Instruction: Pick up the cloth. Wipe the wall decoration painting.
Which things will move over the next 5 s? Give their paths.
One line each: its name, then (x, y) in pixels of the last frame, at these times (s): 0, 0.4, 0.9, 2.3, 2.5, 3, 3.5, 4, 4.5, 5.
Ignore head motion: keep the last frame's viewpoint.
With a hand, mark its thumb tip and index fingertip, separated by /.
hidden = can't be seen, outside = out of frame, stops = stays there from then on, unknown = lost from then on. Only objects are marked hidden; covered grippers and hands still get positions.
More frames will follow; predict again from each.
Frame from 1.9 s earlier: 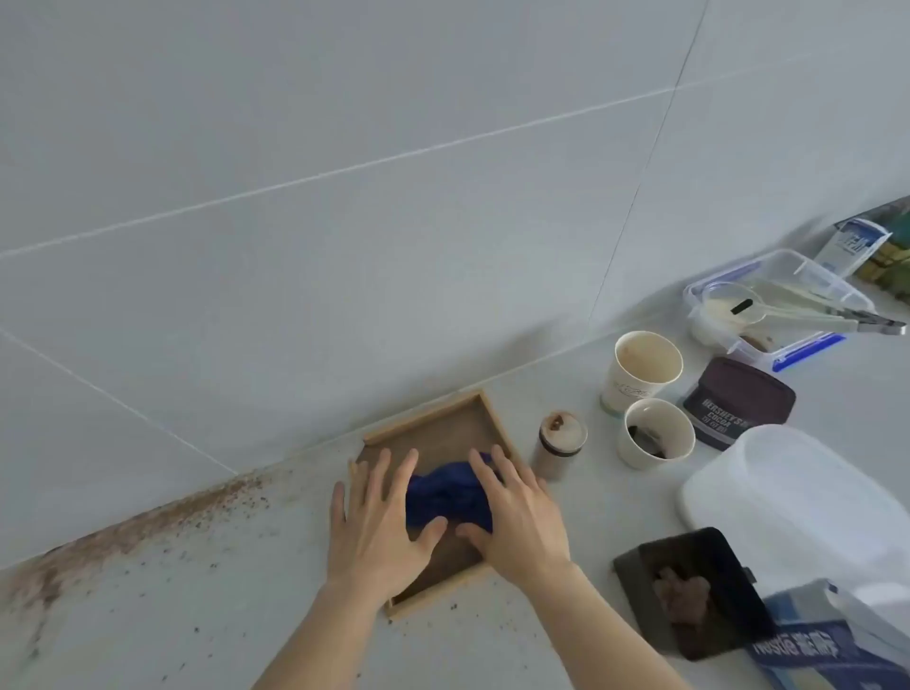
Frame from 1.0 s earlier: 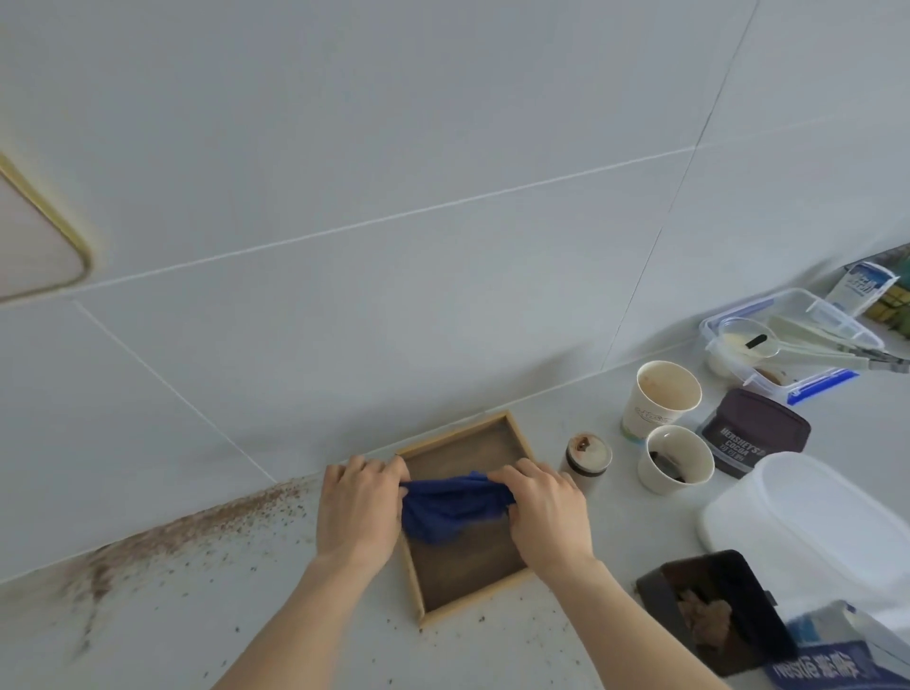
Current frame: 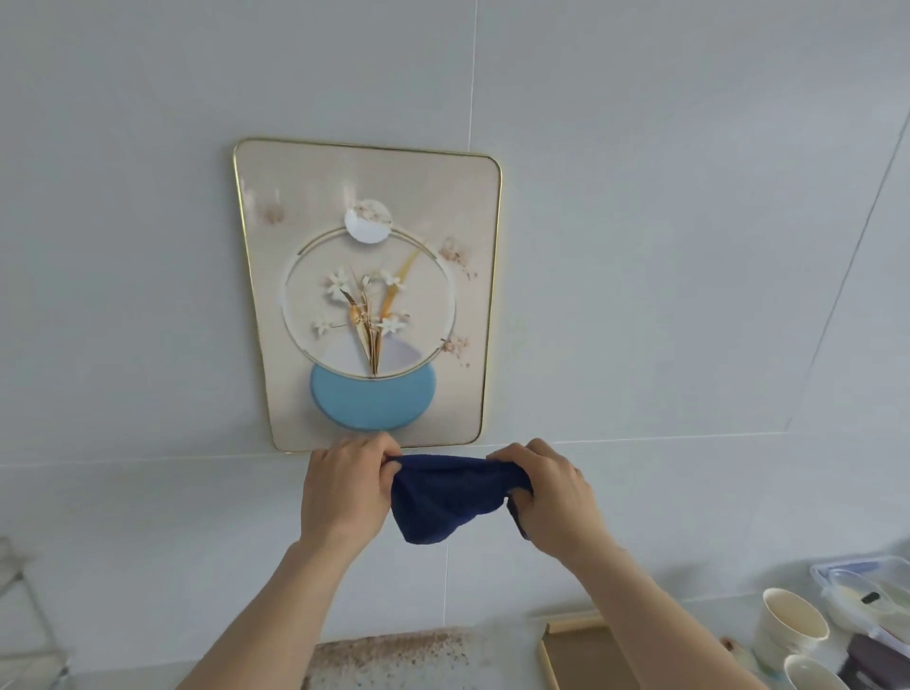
dark blue cloth: (451, 492) (440, 447) (477, 370) (469, 317) (469, 343) (467, 411) (468, 261) (448, 214) (452, 259) (465, 299)
left hand: (389, 452)/(394, 454) (413, 409)/(415, 405) (388, 383)/(409, 338) (409, 324)/(414, 277) (408, 325)/(414, 278) (411, 334)/(413, 276) (405, 304)/(398, 251) stops
right hand: (526, 491)/(488, 467) (459, 419)/(453, 418) (477, 375)/(490, 339) (475, 331)/(467, 322) (479, 361)/(465, 347) (472, 382)/(472, 359) (472, 262)/(480, 234) (444, 233)/(444, 209) (462, 281)/(448, 262) (482, 315)/(463, 301)

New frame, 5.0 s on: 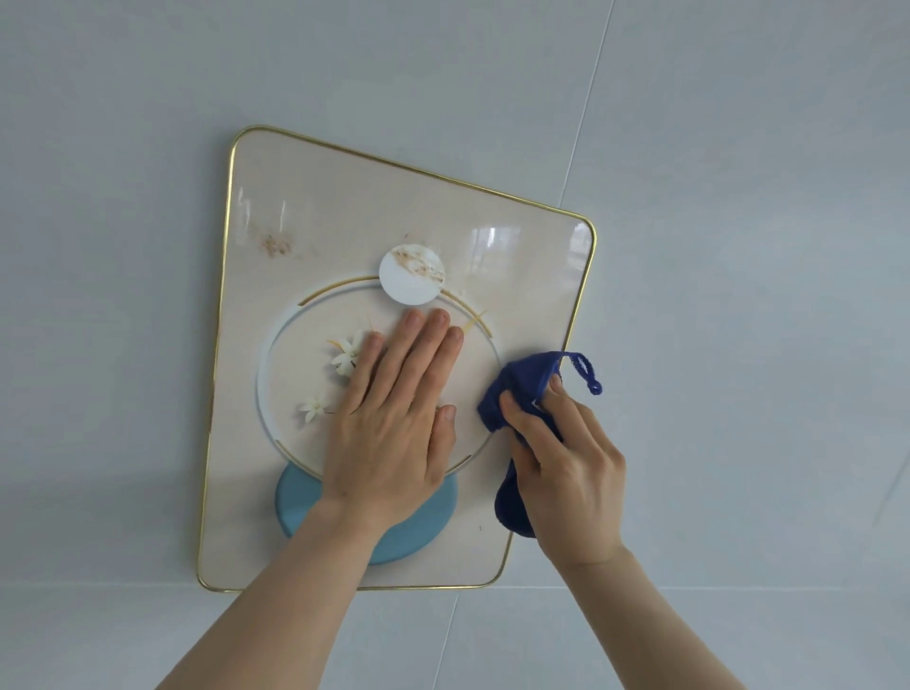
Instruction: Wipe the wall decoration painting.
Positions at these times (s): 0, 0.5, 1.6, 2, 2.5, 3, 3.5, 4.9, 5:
dark blue cloth: (522, 398) (494, 437) (393, 224) (437, 264) (367, 221) (420, 274) (443, 301) (267, 241) (279, 276)
left hand: (441, 394)/(444, 320) (411, 382)/(412, 298) (382, 369)/(353, 285) (380, 370)/(353, 289) (382, 371)/(356, 296) (380, 370)/(356, 297) (356, 372)/(305, 272) (332, 392)/(208, 261) (332, 390)/(207, 261)
right hand: (539, 422)/(517, 400) (523, 382)/(536, 358) (403, 258)/(381, 242) (453, 293)/(431, 274) (386, 234)/(354, 221) (441, 291)/(422, 284) (458, 327)/(436, 313) (295, 268)/(262, 256) (310, 295)/(272, 286)

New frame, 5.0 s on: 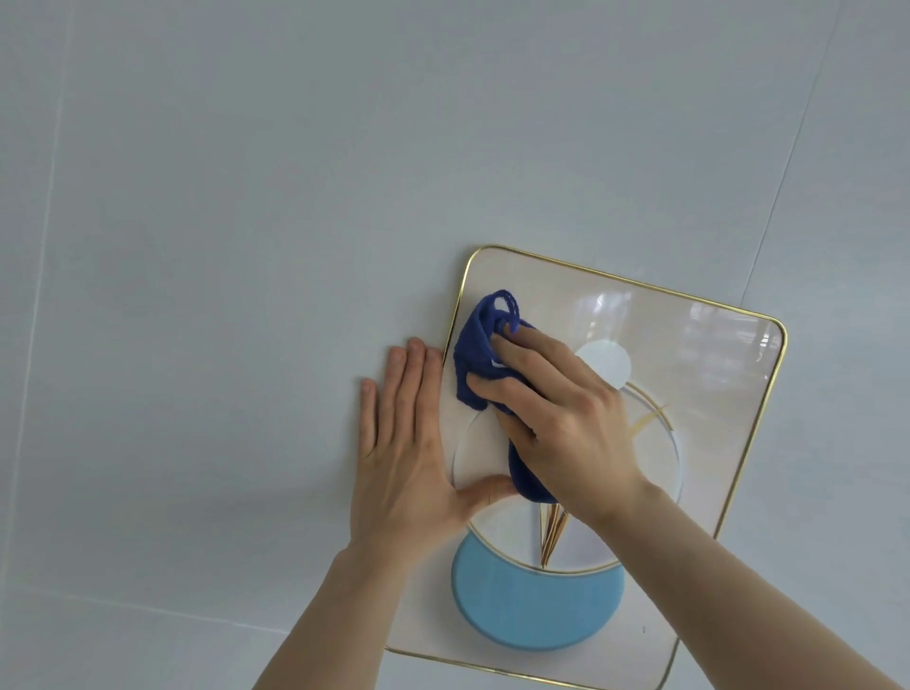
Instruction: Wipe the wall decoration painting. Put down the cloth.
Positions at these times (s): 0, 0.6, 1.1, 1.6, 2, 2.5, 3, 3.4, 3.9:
dark blue cloth: (491, 364) (492, 367) (575, 394) (582, 471) (599, 684) outside outside outside outside
left hand: (523, 469)/(426, 347) (521, 464)/(426, 344) (521, 470)/(418, 346) (500, 478)/(406, 340) (598, 612)/(594, 490) outside outside outside outside
right hand: (514, 381)/(486, 373) (525, 380)/(491, 373) (594, 421)/(572, 407) (607, 515)/(571, 486) (618, 640)/(636, 602) outside outside outside outside

